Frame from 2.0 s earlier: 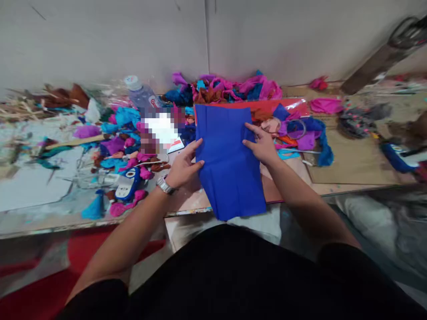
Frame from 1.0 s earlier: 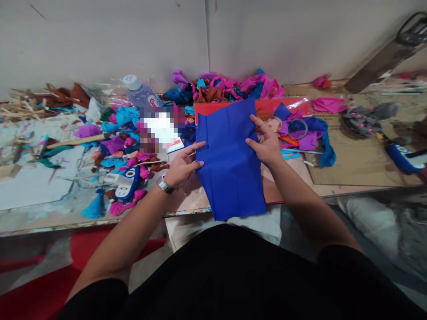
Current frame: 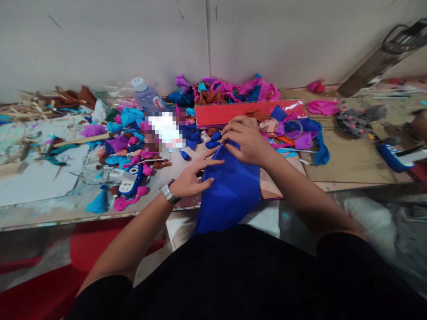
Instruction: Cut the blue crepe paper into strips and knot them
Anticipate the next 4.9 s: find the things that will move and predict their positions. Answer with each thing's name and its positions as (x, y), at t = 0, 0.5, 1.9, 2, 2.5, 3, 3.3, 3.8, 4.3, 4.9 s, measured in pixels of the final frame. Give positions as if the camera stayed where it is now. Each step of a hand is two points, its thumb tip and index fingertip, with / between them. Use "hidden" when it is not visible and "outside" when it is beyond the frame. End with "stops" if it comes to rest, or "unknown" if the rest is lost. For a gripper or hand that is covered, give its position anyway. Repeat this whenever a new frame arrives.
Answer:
blue crepe paper sheet: (229, 187) (233, 163) (204, 159) (207, 160) (210, 177) (209, 183) (208, 184) (203, 182) (201, 185) (197, 179)
left hand: (216, 180)/(224, 162) (199, 193)/(201, 171) (180, 173)/(181, 165) (185, 175)/(186, 168) (183, 176)/(191, 170) (182, 181)/(188, 176) (179, 178)/(176, 170) (168, 176)/(166, 171) (181, 182)/(181, 176) (164, 175)/(166, 176)
right hand: (227, 145)/(220, 144) (257, 108)/(255, 105) (208, 144)/(201, 129) (205, 151)/(196, 139) (195, 172)/(186, 160) (191, 174)/(184, 172) (189, 172)/(186, 171) (188, 168)/(185, 169) (185, 174)/(184, 174) (206, 155)/(198, 157)

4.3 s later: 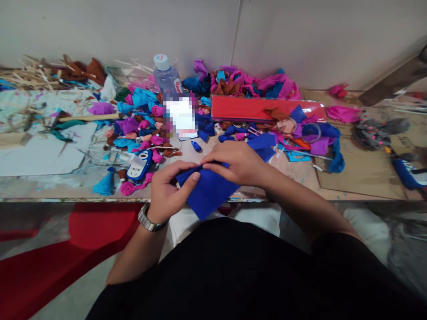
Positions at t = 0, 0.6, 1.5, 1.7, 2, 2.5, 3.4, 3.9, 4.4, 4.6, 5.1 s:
blue crepe paper sheet: (219, 180) (214, 173) (211, 170) (215, 167) (216, 164) (223, 162) (227, 166) (224, 174) (221, 173) (220, 172) (224, 177)
left hand: (198, 175)/(199, 168) (181, 165)/(182, 166) (155, 144)/(152, 138) (158, 143)/(156, 139) (158, 141)/(157, 138) (168, 143)/(161, 134) (175, 154)/(175, 148) (180, 153)/(178, 145) (177, 156)/(176, 147) (174, 156)/(175, 146) (177, 160)/(176, 151)
right hand: (205, 167)/(202, 166) (227, 149)/(218, 150) (265, 137)/(265, 140) (265, 135)/(271, 143) (273, 137)/(272, 138) (276, 141)/(281, 130) (276, 141)/(275, 139) unknown

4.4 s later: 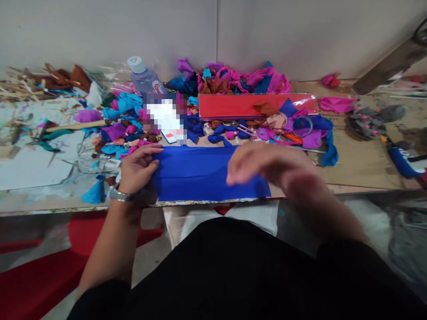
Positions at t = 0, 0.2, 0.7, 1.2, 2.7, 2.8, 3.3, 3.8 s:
blue crepe paper sheet: (211, 174) (209, 173) (212, 178) (213, 179) (209, 189) stops
left hand: (163, 161)/(162, 151) (160, 161)/(159, 151) (163, 164)/(160, 155) (168, 170)/(156, 154) (172, 166)/(163, 157) (172, 166)/(162, 156) (175, 170)/(163, 156) (172, 165)/(161, 156)
right hand: (275, 160)/(229, 162) (242, 135)/(237, 131) (222, 164)/(218, 160) (218, 153)/(218, 155) (196, 163)/(183, 156) (194, 164)/(181, 156) (180, 166)/(178, 163) (177, 163)/(178, 162)

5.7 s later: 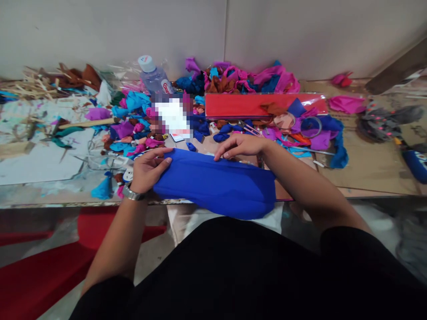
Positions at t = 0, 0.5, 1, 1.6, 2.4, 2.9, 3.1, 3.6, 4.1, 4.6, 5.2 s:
blue crepe paper sheet: (215, 183) (217, 179) (217, 178) (219, 176) (223, 168) (223, 165) stops
left hand: (174, 161)/(171, 150) (172, 160)/(169, 149) (169, 158)/(166, 147) (174, 161)/(169, 146) (180, 169)/(170, 138) (181, 171)/(169, 137) stops

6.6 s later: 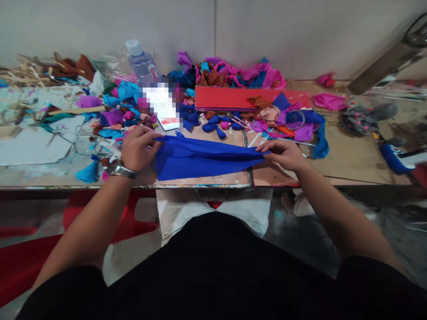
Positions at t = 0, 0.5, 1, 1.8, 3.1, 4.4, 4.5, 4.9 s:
left hand: (163, 142)/(164, 135) (155, 139)/(151, 136) (160, 166)/(158, 164) (158, 156)/(154, 156) (162, 164)/(164, 162) (162, 166)/(165, 164) (161, 167)/(165, 166) (157, 171)/(167, 166)
right hand: (262, 155)/(262, 153) (263, 144)/(263, 143) (260, 156)/(260, 154) (265, 153)/(264, 152) (261, 172)/(254, 171) (260, 165)/(258, 163) stops

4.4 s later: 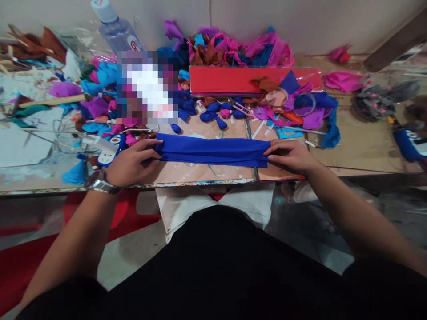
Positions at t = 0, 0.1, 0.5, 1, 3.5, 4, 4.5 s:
blue crepe paper sheet: (212, 150) (212, 150) (211, 150) (211, 151) (248, 148) (231, 98) (130, 91)
small pink-handled thread snips: (243, 108) (243, 108) (243, 108) (243, 108) hidden hidden (268, 71)
left hand: (158, 164)/(161, 161) (157, 165)/(161, 162) (154, 168)/(163, 163) (153, 168)/(163, 163) (210, 147)/(222, 142) (193, 107)/(198, 100) (149, 87)/(183, 98)

